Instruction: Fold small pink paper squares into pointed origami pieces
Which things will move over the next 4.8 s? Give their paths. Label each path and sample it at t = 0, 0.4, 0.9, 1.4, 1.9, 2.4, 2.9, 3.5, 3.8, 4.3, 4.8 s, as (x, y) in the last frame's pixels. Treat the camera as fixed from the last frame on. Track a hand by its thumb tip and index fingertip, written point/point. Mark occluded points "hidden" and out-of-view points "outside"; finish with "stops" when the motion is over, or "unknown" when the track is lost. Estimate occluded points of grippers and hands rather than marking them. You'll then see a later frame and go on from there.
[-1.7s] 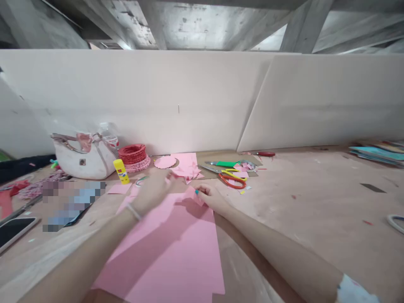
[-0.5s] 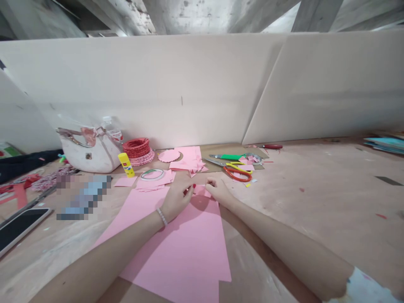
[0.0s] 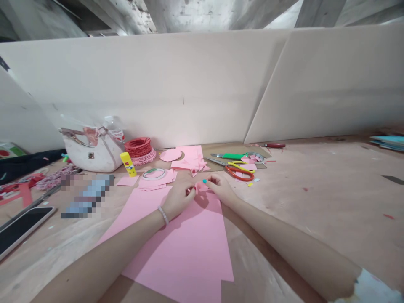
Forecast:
right hand: (205, 181)/(208, 185) (202, 184)/(198, 187) (200, 185)/(202, 185) (198, 188)/(203, 186) (200, 184)/(202, 187) (200, 184)/(206, 189) (199, 188)/(203, 191) (199, 189)/(195, 176) (202, 182)/(198, 180) (203, 187)/(200, 185) (204, 188)/(202, 188)

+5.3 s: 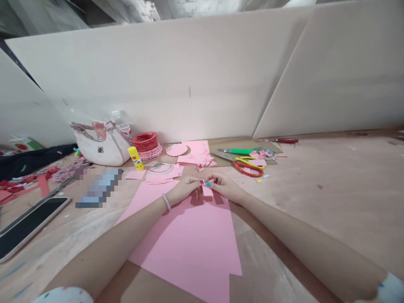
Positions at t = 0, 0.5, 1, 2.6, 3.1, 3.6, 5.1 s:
left hand: (205, 182)/(202, 193) (205, 186)/(201, 197) (205, 186)/(202, 196) (117, 181)/(108, 180) (150, 178)/(142, 181) (204, 188)/(201, 195) (205, 189)/(200, 198)

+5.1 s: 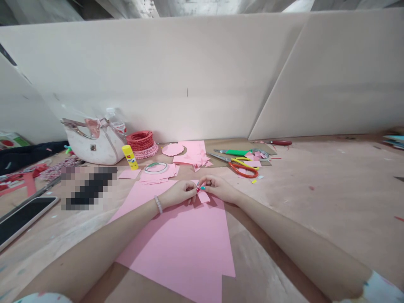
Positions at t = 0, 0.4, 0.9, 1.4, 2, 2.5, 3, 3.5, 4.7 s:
left hand: (200, 189)/(195, 198) (197, 194)/(192, 198) (196, 195)/(193, 199) (197, 191)/(193, 197) (198, 194)/(197, 199) (199, 195)/(197, 202) (200, 197)/(199, 203) (198, 197)/(196, 204) (199, 193)/(198, 202)

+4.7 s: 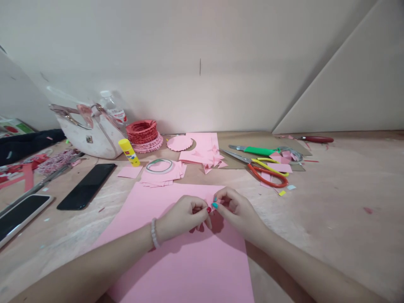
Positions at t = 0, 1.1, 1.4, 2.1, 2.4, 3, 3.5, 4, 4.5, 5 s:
left hand: (210, 212)/(208, 224) (208, 214)/(205, 219) (208, 214)/(202, 219) (208, 222)/(202, 224) (207, 225)/(203, 226) (205, 222)/(202, 224) (205, 222)/(201, 223) (204, 218)/(196, 218) (206, 206)/(200, 215) (206, 206)/(206, 220)
right hand: (217, 204)/(216, 204) (215, 203)/(213, 195) (216, 210)/(211, 195) (219, 223)/(207, 202) (224, 226)/(209, 206) (222, 223)/(211, 205) (230, 226)/(214, 205) (231, 223)/(216, 203) (218, 202)/(213, 208) (216, 201)/(221, 220)

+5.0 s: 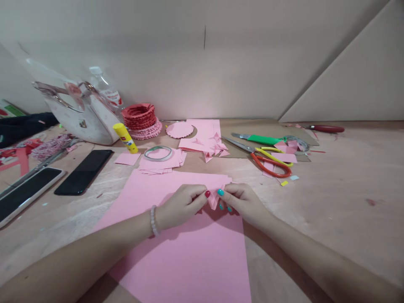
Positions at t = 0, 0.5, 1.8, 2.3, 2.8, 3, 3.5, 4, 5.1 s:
small pink folded paper square: (213, 199) (213, 203) (213, 209) (213, 207) (213, 207) (212, 206) (209, 203) stops
left hand: (205, 195)/(205, 208) (210, 197)/(209, 211) (210, 202)/(211, 216) (209, 199)/(205, 213) (208, 201)/(203, 213) (209, 198)/(205, 210) (208, 195)/(202, 207) (206, 196)/(201, 207) (203, 198)/(200, 207)
right hand: (217, 190)/(220, 208) (214, 197)/(216, 213) (213, 197)/(215, 208) (214, 192)/(220, 209) (214, 193)/(222, 206) (215, 191)/(220, 204) (218, 192)/(213, 198) (213, 194)/(216, 203) (213, 198)/(213, 204)

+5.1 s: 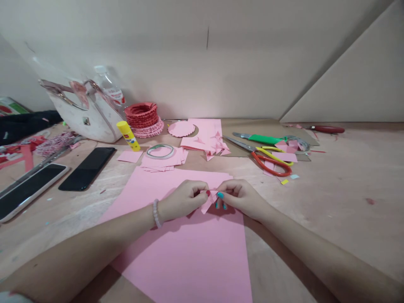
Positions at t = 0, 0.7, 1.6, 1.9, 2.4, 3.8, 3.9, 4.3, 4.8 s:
small pink folded paper square: (210, 200) (210, 200) (211, 201) (211, 201) (211, 199) (210, 190) (210, 187) (211, 185) (212, 182)
left hand: (205, 194)/(202, 203) (204, 193)/(201, 202) (211, 201)/(211, 208) (213, 201)/(213, 210) (212, 202)/(215, 209) (213, 185)/(212, 195) (212, 183)/(211, 194) (215, 188)/(211, 196) (212, 185)/(209, 192)
right hand: (215, 195)/(215, 201) (219, 194)/(215, 194) (216, 195)/(213, 193) (215, 194)/(211, 190) (216, 192)/(210, 190) (214, 200)/(208, 179) (217, 199)/(209, 177) (216, 194)/(210, 179) (220, 185)/(215, 178)

